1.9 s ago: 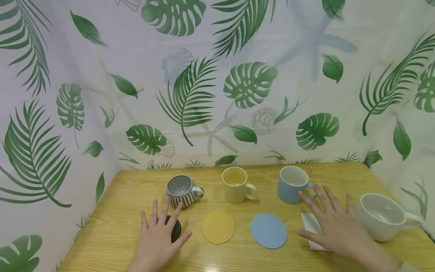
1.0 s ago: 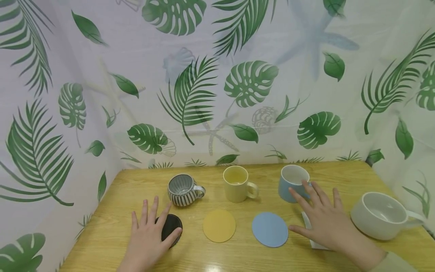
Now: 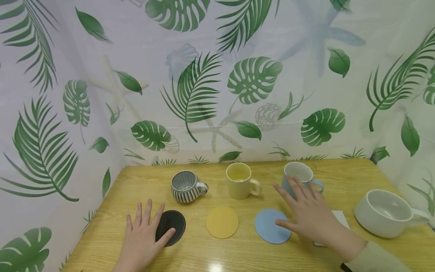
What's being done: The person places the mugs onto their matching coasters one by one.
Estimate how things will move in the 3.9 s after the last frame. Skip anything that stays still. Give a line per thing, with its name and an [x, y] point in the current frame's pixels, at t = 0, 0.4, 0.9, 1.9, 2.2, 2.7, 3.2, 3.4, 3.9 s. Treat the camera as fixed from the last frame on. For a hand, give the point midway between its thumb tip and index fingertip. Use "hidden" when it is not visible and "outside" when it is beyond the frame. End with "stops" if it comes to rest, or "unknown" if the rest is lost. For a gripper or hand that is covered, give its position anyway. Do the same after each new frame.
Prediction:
left hand: [181, 209] [180, 210] [176, 213] [169, 218] [168, 219] stops
right hand: [276, 197] [270, 197] [263, 195] [247, 194] [238, 193] [232, 192] [228, 193] [226, 192] [218, 190]

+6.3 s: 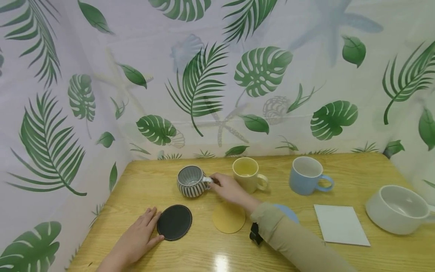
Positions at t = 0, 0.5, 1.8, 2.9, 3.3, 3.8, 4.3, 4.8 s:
gray striped mug: [192, 181] [192, 181] [192, 181] [189, 187] [186, 188] [180, 193] [176, 201] [173, 207]
right hand: [216, 178] [217, 178] [215, 182] [207, 186] [205, 187] [200, 193] [194, 202] [190, 210]

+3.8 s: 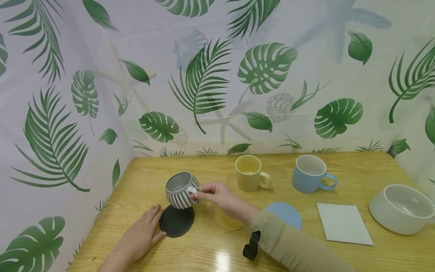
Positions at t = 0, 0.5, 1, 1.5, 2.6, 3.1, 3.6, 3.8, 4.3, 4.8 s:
gray striped mug: [182, 190] [178, 198] [176, 204] [175, 207] [174, 211] stops
right hand: [202, 190] [197, 199] [193, 207] [188, 215] [182, 227] [179, 228] [178, 227] [178, 227] [179, 228] [182, 224]

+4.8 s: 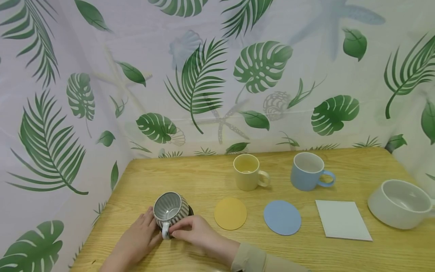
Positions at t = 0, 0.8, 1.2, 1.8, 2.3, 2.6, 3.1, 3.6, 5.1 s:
left hand: [174, 216] [168, 207] [172, 201] [189, 197] [193, 197] [197, 198] [201, 198] [206, 200] [220, 207]
right hand: [181, 225] [191, 208] [200, 195] [211, 183] [222, 178] [227, 175] [236, 172] [245, 168] [271, 164]

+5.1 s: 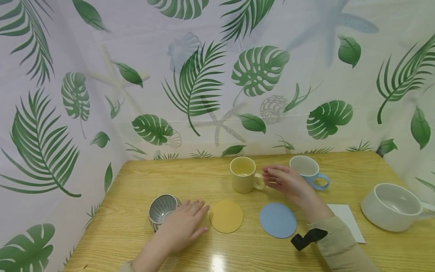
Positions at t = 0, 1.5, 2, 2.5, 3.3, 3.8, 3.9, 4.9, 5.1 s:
right hand: [268, 167] [271, 168] [269, 168] [265, 170] [262, 173] [261, 174] [261, 174] [262, 178] [261, 179]

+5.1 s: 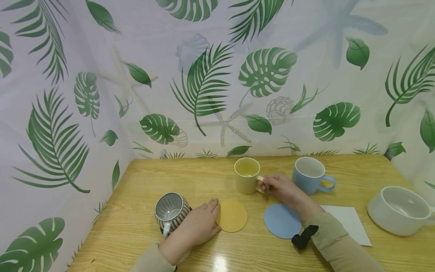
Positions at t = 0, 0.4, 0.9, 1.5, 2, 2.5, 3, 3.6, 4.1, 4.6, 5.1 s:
yellow mug: [247, 176] [248, 175] [250, 175] [252, 177] [252, 176] [250, 179] [248, 182] [244, 187] [240, 191] [237, 194] [233, 197]
right hand: [266, 180] [264, 176] [263, 176] [263, 178] [260, 180] [257, 186] [254, 189] [250, 194] [246, 199] [241, 202] [238, 206]

